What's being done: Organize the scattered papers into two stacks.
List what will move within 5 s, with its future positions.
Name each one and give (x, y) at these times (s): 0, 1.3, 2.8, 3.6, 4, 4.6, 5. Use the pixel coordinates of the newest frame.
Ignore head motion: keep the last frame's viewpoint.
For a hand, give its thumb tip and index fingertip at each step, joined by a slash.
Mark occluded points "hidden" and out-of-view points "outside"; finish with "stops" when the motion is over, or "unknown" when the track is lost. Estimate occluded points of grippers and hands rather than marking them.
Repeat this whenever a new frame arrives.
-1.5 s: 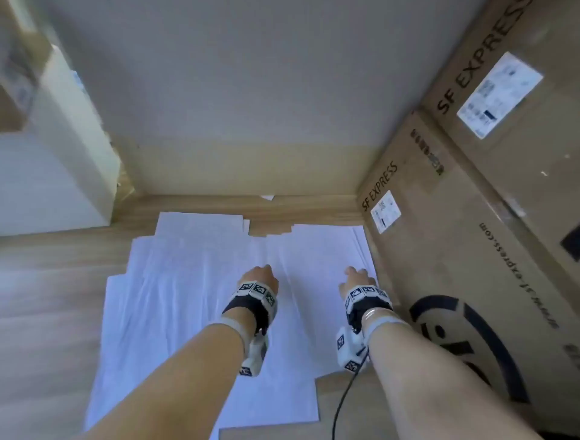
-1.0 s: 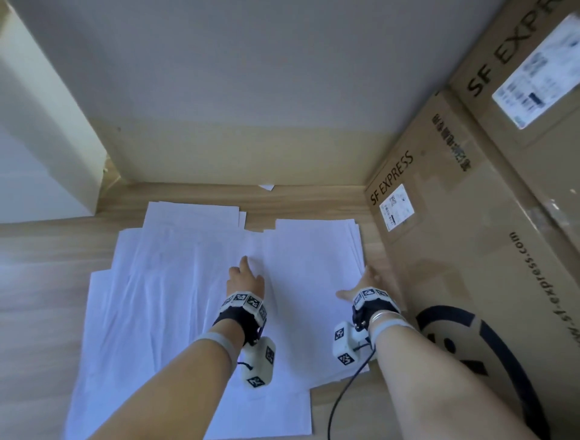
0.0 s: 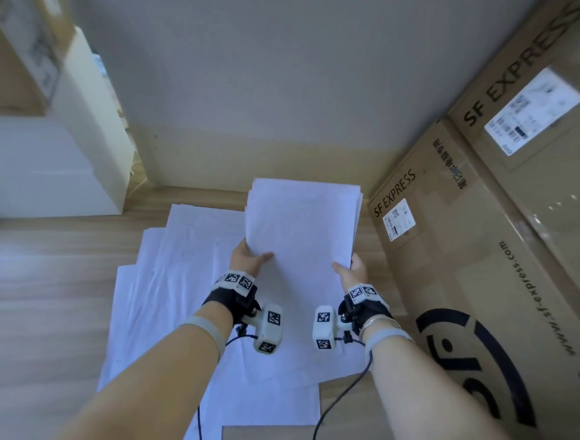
stack of white paper: (301, 259) (223, 283) (196, 283) (239, 251) (234, 254) (185, 280) (173, 281)
loose white paper sheets: (186, 286) (303, 296) (269, 282) (248, 374) (248, 374) (248, 374) (267, 313)
left hand: (271, 254)/(260, 239) (189, 293)/(188, 290) (184, 307)/(181, 303) (199, 260)/(193, 247) (189, 271)/(190, 268) (142, 301)/(137, 294) (134, 299)/(121, 299)
right hand: (334, 267)/(336, 256) (314, 309)/(332, 302) (313, 279)/(313, 273) (263, 251)/(274, 240) (253, 269)/(265, 264) (294, 322)/(321, 307) (316, 288)/(309, 294)

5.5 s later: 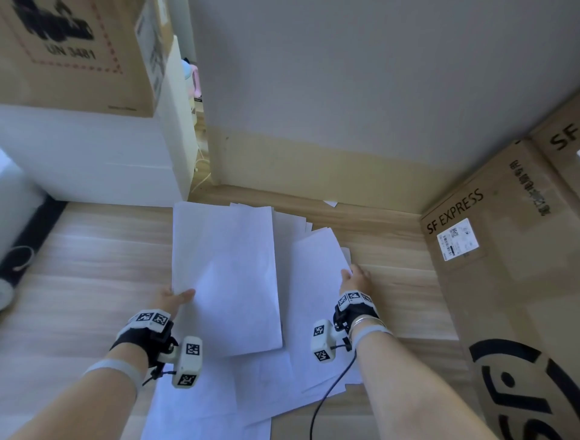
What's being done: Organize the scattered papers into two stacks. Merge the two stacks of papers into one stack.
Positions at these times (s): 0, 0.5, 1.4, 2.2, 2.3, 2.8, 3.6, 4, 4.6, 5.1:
stack of white paper: (226, 279) (219, 278) (222, 286) (249, 281) (238, 286) (213, 293) (207, 289) (217, 292) (230, 294) (230, 296)
loose white paper sheets: (315, 299) (317, 312) (344, 280) (280, 388) (280, 388) (297, 311) (282, 302) (313, 307) (345, 306) (358, 289)
left hand: (194, 292)/(185, 296) (187, 292)/(173, 296) (188, 301)/(175, 302) (225, 284)/(206, 290) (200, 298)/(181, 298) (178, 307)/(158, 312) (170, 307)/(159, 310) (182, 307)/(172, 308) (197, 307)/(181, 309) (197, 310)/(182, 312)
right hand: (344, 272)/(347, 272) (345, 307)/(354, 312) (379, 287)/(388, 295) (282, 283)/(284, 267) (286, 280)/(289, 273) (313, 308)/(329, 303) (306, 303)/(312, 294) (354, 308)/(351, 307) (391, 306)/(386, 303) (400, 299)/(393, 299)

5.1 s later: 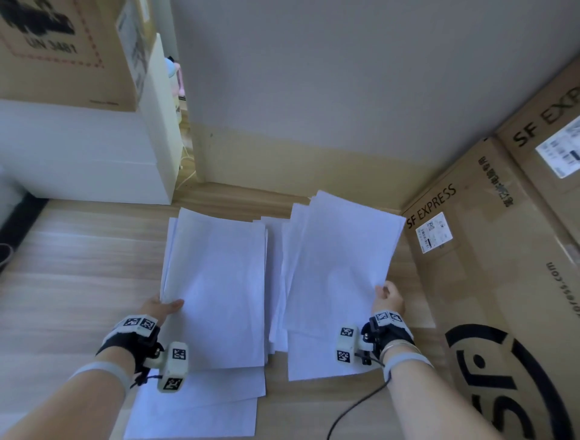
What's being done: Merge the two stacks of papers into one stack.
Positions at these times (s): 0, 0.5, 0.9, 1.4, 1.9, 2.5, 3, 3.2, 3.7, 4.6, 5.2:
stack of white paper: (216, 290) (269, 272) (279, 227) (279, 225) (272, 223) (266, 226) (259, 230) (259, 230) (260, 225) (250, 244) (200, 274)
loose white paper sheets: (337, 277) (272, 309) (272, 309) (272, 309) (272, 309) (272, 309) (272, 309) (272, 309) (272, 309) (272, 309) (298, 275)
left hand: (182, 304)/(167, 307) (219, 280)/(225, 285) (231, 249)/(227, 238) (239, 225)/(235, 207) (240, 198)/(223, 180) (239, 208)/(232, 202) (209, 168)/(217, 167) (202, 167)/(210, 173) (220, 225)/(213, 209) (214, 261)/(212, 254) (171, 298)/(162, 295)
right hand: (380, 289)/(374, 289) (311, 273)/(313, 269) (316, 251)/(320, 239) (307, 228)/(317, 221) (339, 169)/(331, 178) (293, 223)/(303, 222) (284, 233)/(298, 226) (283, 233)/(296, 227) (287, 230)/(298, 228) (281, 263)/(282, 261) (315, 303)/(342, 294)

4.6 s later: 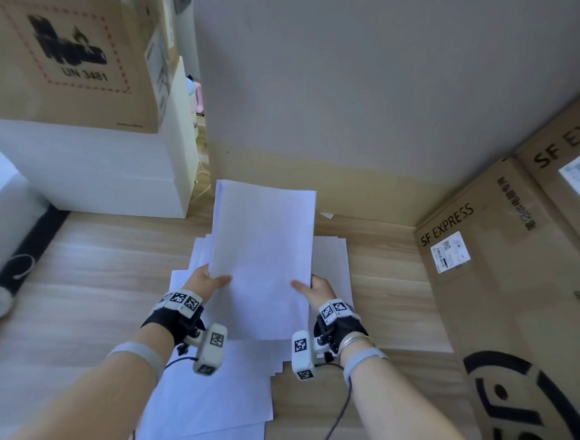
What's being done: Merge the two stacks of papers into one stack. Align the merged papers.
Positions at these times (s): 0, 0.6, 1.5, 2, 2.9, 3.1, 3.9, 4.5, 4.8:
stack of white paper: (263, 261) (212, 289) (229, 302) (241, 286) (193, 298) (194, 297) (217, 292) (210, 293) (213, 296)
loose white paper sheets: (330, 272) (310, 295) (339, 251) (225, 405) (267, 302) (279, 304) (302, 309) (307, 293) (297, 328)
left hand: (228, 278)/(225, 271) (184, 313)/(175, 309) (200, 321)/(186, 318) (193, 321)/(194, 321) (155, 319)/(148, 313) (159, 316)/(150, 310) (184, 308)/(176, 310) (177, 313)/(166, 312) (179, 313)/(166, 313)
right hand: (293, 281)/(295, 279) (327, 322)/(355, 313) (365, 285)/(362, 288) (276, 304)/(286, 281) (273, 334)/(279, 292) (272, 337)/(309, 295) (321, 323)/(328, 323) (340, 316)/(336, 313) (314, 353)/(330, 346)

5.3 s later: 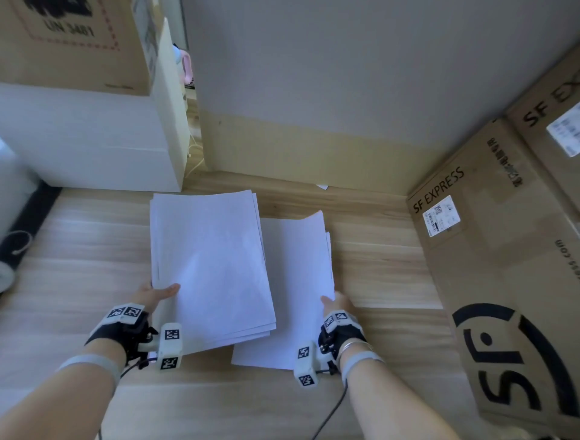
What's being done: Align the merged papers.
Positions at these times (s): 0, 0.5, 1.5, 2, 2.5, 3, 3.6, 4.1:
stack of white paper: (211, 270) (227, 263) (294, 193) (289, 214) (284, 218) (283, 217) (282, 224) (301, 213)
loose white paper sheets: (295, 289) (305, 229) hidden hidden hidden hidden hidden hidden
left hand: (180, 288)/(167, 284) (208, 277)/(193, 279) (258, 210)/(242, 191) (259, 174)/(242, 152) (258, 212)/(251, 194) (250, 218)/(248, 214) (249, 237)/(237, 233) (274, 231)/(255, 221)
right hand: (325, 297)/(330, 296) (342, 251)/(343, 251) (320, 225)/(327, 215) (350, 166)/(346, 171) (311, 212)/(320, 206) (309, 220)/(320, 214) (301, 245)/(310, 239) (323, 237)/(328, 235)

